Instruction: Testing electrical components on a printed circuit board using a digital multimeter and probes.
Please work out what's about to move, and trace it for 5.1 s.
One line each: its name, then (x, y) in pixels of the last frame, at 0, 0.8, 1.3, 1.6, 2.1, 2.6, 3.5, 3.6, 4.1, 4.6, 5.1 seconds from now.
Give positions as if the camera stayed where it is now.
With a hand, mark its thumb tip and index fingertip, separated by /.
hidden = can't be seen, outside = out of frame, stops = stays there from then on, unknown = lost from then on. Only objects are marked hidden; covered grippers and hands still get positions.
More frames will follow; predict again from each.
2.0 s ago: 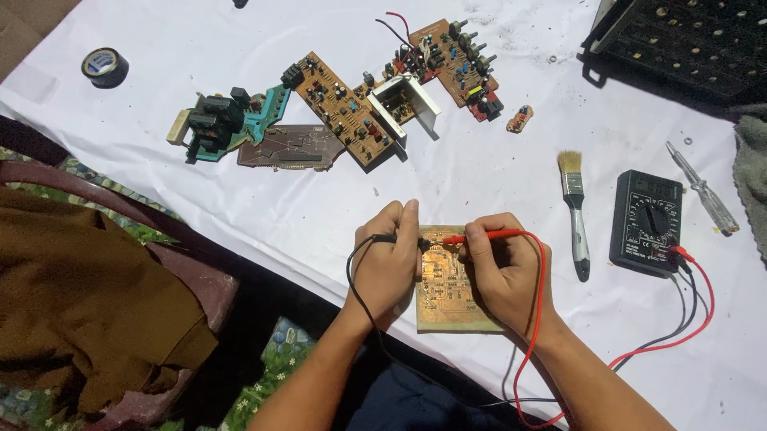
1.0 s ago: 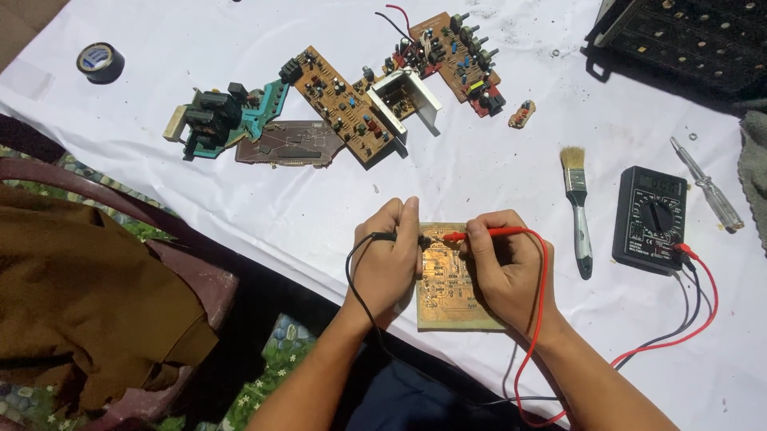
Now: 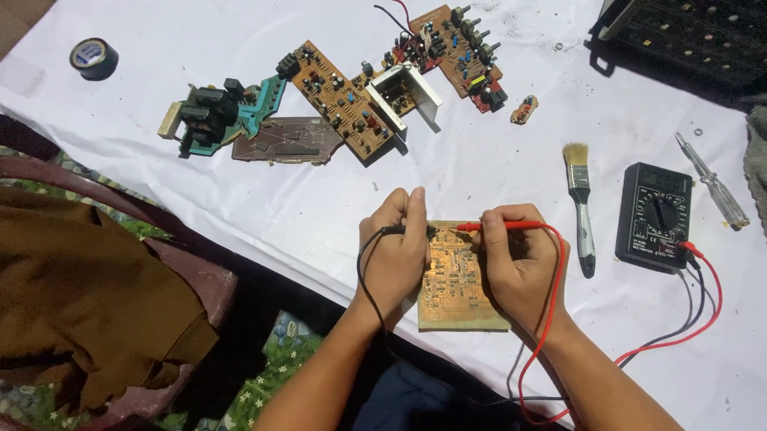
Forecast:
right hand: (491, 210)/(482, 224) (479, 217)/(475, 229) (479, 216)/(473, 227) (478, 217)/(472, 228) (476, 215)/(472, 228) (484, 210)/(477, 226) (484, 209)/(476, 225) (487, 210)/(479, 226) (487, 212)/(479, 227) (486, 210)/(478, 228) (497, 211)/(487, 227)

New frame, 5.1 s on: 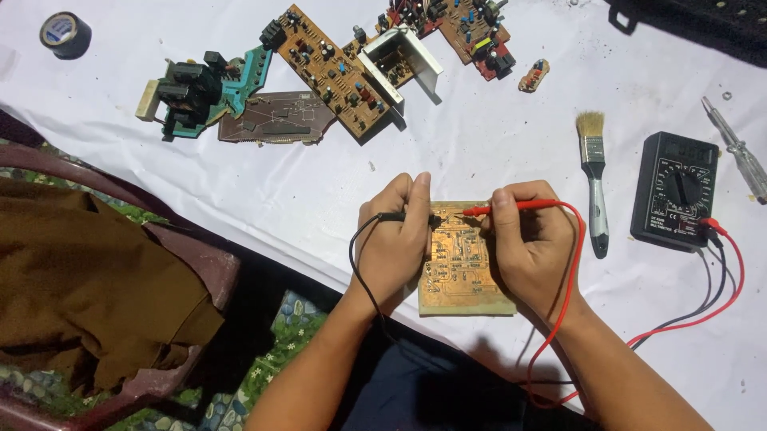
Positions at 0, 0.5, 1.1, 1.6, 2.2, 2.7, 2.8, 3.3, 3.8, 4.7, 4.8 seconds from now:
red multimeter probe: (509, 206) (510, 211) (515, 209) (516, 209) (518, 209) (530, 204) (544, 201) (538, 202) stops
black multimeter probe: (410, 218) (409, 219) (409, 222) (427, 222) (408, 239) (402, 237) (409, 233) (432, 207) stops
left hand: (420, 175)/(426, 220) (422, 175)/(428, 222) (426, 177)/(431, 223) (461, 186)/(446, 229) (448, 200)/(437, 252) (416, 201)/(407, 236) (427, 194)/(420, 234) (460, 166)/(437, 214) (448, 167)/(432, 217) stops
right hand: (502, 191)/(491, 209) (505, 195)/(494, 215) (508, 193)/(497, 208) (511, 192)/(499, 207) (514, 191)/(501, 208) (524, 187)/(511, 201) (542, 184)/(529, 198) (532, 186)/(525, 202) stops

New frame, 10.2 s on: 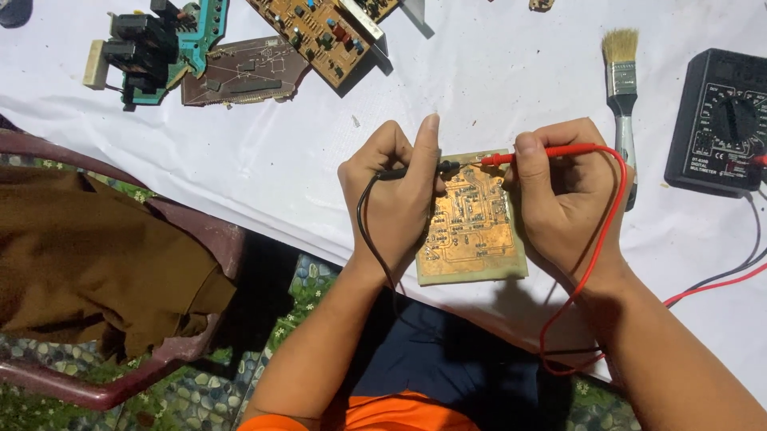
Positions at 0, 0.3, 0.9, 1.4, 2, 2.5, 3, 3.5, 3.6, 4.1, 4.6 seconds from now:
red multimeter probe: (537, 153) (538, 153) (537, 153) (537, 153) (545, 150) (561, 145) (562, 147) (569, 138) (553, 148) (535, 179) (577, 161)
black multimeter probe: (416, 171) (418, 169) (417, 171) (417, 171) (415, 170) (422, 164) (434, 159) (398, 168) (387, 183) (390, 199) (381, 204)
left hand: (432, 123)/(402, 181) (435, 121)/(404, 181) (430, 121)/(401, 182) (430, 123)/(401, 181) (429, 122)/(402, 181) (439, 114)/(411, 175) (455, 112)/(425, 170) (400, 119)/(388, 176) (386, 133)/(375, 192) (399, 151)/(381, 209) (385, 154)/(365, 212)
right hand: (525, 135)/(527, 154) (527, 136)/(529, 151) (526, 135)/(527, 157) (526, 135)/(526, 155) (534, 133)/(535, 152) (552, 124)/(550, 143) (553, 125)/(550, 151) (563, 129)/(547, 106) (543, 139)/(517, 120) (536, 161)/(512, 183) (564, 157)/(549, 128)

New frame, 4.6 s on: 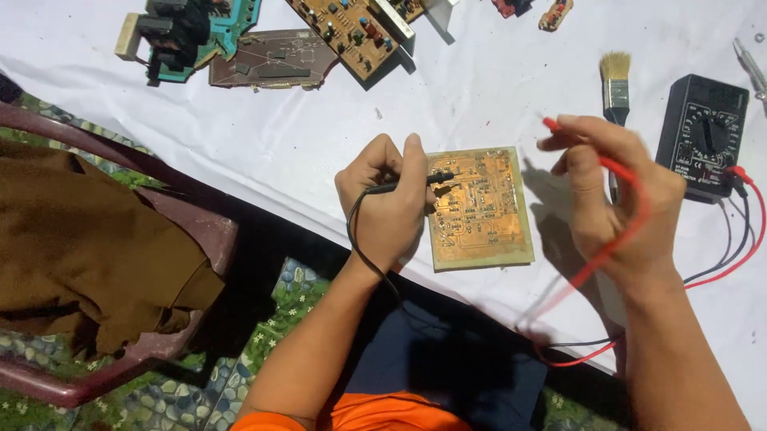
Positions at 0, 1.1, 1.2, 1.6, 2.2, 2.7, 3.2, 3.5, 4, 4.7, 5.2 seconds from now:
red multimeter probe: (588, 152) (525, 173) (522, 176) (605, 167) (554, 187) (545, 182) (540, 182) (542, 181) (540, 181) (547, 178) (548, 180)
black multimeter probe: (409, 183) (407, 184) (406, 183) (411, 184) (422, 186) (427, 182) (430, 182) (430, 181) (428, 182) (437, 184) (442, 180)
left hand: (416, 136)/(393, 190) (415, 136)/(395, 190) (416, 137)/(395, 189) (421, 138)/(398, 191) (433, 144)/(407, 193) (449, 142)/(408, 189) (452, 141)/(414, 189) (450, 142)/(412, 186) (449, 143)/(409, 188) (468, 149)/(431, 188) (471, 145)/(429, 186)
right hand: (578, 147)/(563, 123) (518, 193)/(502, 171) (514, 193)/(498, 173) (590, 159)/(582, 147) (544, 180)/(526, 186) (536, 173)/(518, 177) (531, 175)/(516, 177) (533, 174)/(515, 175) (530, 172)/(509, 178) (536, 170)/(521, 171) (541, 169)/(521, 174)

